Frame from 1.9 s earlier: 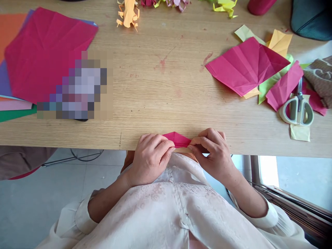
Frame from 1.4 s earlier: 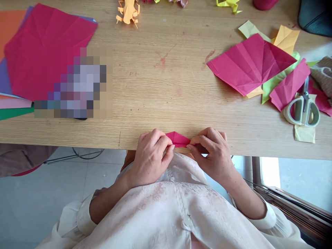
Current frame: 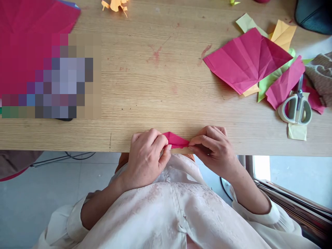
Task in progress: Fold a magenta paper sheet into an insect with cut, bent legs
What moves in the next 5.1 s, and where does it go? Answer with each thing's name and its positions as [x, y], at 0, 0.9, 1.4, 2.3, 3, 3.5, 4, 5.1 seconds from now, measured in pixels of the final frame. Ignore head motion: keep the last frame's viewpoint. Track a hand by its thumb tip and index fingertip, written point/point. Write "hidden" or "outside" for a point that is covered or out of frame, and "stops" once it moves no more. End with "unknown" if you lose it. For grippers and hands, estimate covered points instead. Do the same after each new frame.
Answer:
folded magenta origami piece: [173, 140] [173, 140] [172, 140] [172, 139] [168, 140] stops
left hand: [165, 145]/[165, 149] [165, 144]/[164, 150] [166, 144]/[161, 149] [165, 144]/[164, 141] [161, 159]/[171, 150] [164, 161]/[173, 151] [167, 158]/[175, 149] [170, 161]/[178, 145]
right hand: [192, 143]/[191, 147] [191, 143]/[192, 148] [190, 143]/[192, 148] [190, 143]/[192, 148] [191, 143]/[192, 147] [190, 143]/[192, 148] [191, 142]/[193, 147] [198, 152]/[186, 148]

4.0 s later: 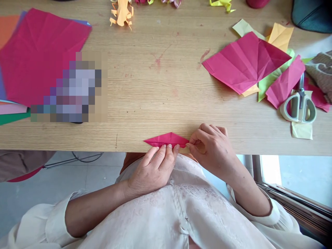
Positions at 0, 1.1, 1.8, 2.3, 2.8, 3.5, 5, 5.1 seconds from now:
left hand: [169, 158]/[177, 149] [173, 161]/[180, 145] [172, 160]/[181, 145] [172, 159]/[182, 144] [174, 158]/[184, 143] [175, 160]/[182, 143] stops
right hand: [193, 142]/[194, 147] [200, 152]/[188, 148] [194, 153]/[187, 146] [192, 153]/[189, 144] [194, 154]/[193, 141] [188, 157]/[183, 145] [191, 155]/[187, 143] [191, 156]/[184, 143]

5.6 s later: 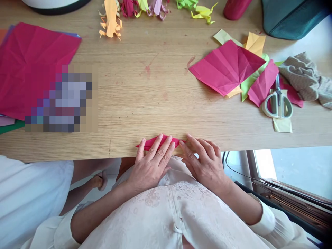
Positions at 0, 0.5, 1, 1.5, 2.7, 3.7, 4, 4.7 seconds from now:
folded magenta origami piece: [160, 142] [163, 142] [162, 139] [160, 86] [158, 92] [158, 96] [158, 96] [157, 93]
left hand: [172, 165]/[175, 144] [175, 176]/[175, 145] [162, 142]/[168, 131] [175, 87]/[163, 89] [169, 89]/[163, 91] [168, 94]/[161, 96] [168, 94]/[161, 97] [167, 91]/[160, 93]
right hand: [183, 158]/[181, 143] [179, 148]/[181, 140] [180, 139]/[178, 142] [174, 75]/[173, 91] [167, 83]/[172, 105] [164, 102]/[168, 109] [164, 103]/[168, 110] [160, 102]/[170, 113]

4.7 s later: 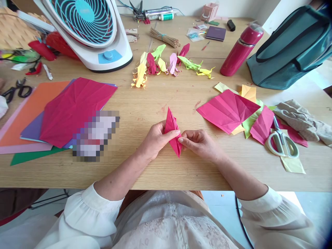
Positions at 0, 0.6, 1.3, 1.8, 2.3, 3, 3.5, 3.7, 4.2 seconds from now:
folded magenta origami piece: [173, 132] [170, 128] [170, 127] [174, 132] [170, 127] [168, 125] [175, 133] stops
left hand: [182, 132]/[176, 132] [179, 126]/[172, 128] [178, 126]/[170, 127] [183, 131]/[177, 132] [179, 126]/[172, 127] [175, 123]/[168, 126] [184, 133]/[178, 133] [184, 135]/[178, 135] [184, 134]/[178, 136]
right hand: [176, 141]/[183, 148] [176, 143]/[182, 150] [176, 143]/[184, 151] [176, 138]/[188, 149] [176, 145]/[185, 152] [176, 156]/[188, 156] [179, 138]/[184, 144] [178, 139]/[182, 145] [175, 140]/[182, 145]

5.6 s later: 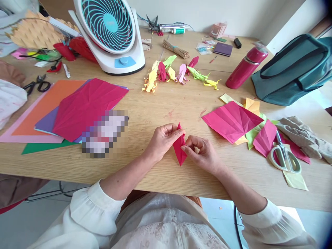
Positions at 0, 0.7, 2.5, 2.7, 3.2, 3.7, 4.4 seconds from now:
folded magenta origami piece: [179, 145] [189, 132] [173, 130] [174, 131] [177, 134] [175, 132] [175, 131]
left hand: [187, 130]/[181, 138] [191, 133]/[187, 139] [177, 124]/[170, 125] [179, 126]/[173, 127] [181, 129]/[175, 131] [180, 127]/[174, 128] [179, 124]/[170, 127]
right hand: [182, 147]/[189, 154] [192, 134]/[197, 143] unknown

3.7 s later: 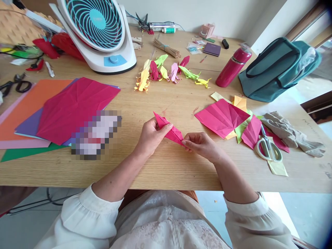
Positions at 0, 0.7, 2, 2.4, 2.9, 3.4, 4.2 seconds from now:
folded magenta origami piece: [170, 130] [169, 129] [175, 142] [183, 165] [180, 167] [176, 181] [174, 180]
left hand: [174, 124]/[168, 126] [172, 121]/[165, 125] [178, 137]/[173, 139] [167, 166]/[180, 161] [175, 192]/[179, 172] [163, 196]/[172, 189] [167, 186]/[171, 186]
right hand: [180, 141]/[186, 149] [183, 138]/[189, 146] [181, 139]/[184, 146] [182, 156]/[188, 160] [183, 192]/[178, 176] [180, 190]/[177, 181] [182, 190]/[174, 187]

